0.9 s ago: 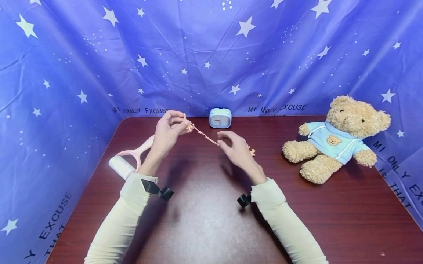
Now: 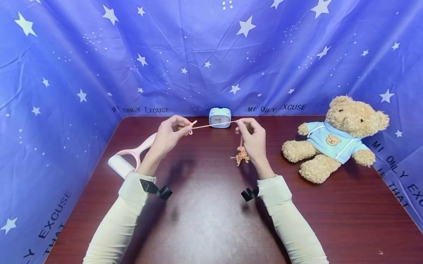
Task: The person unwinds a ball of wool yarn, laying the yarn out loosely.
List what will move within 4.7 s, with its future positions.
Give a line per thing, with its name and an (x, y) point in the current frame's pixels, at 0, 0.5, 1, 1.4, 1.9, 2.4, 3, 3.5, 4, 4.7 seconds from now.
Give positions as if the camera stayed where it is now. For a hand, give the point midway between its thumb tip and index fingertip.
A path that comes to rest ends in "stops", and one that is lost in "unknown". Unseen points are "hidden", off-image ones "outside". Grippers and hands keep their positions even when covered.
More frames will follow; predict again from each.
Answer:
peach wool yarn: (241, 153) (246, 152) (247, 152) (248, 152) (243, 153) (252, 150) (250, 150) (249, 151) (249, 151) (237, 156)
left hand: (193, 126) (187, 124) (182, 123) (181, 123) (189, 126) (196, 128) (200, 128) (202, 128) (203, 129) (207, 136)
right hand: (241, 122) (261, 120) (276, 118) (270, 126) (252, 143) (218, 137) (212, 140) (211, 138) (210, 137) (231, 130)

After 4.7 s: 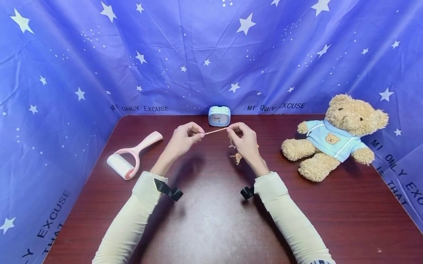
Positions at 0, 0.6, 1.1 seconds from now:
left hand: (206, 134) (225, 146) (225, 151)
right hand: (230, 129) (250, 139) (251, 149)

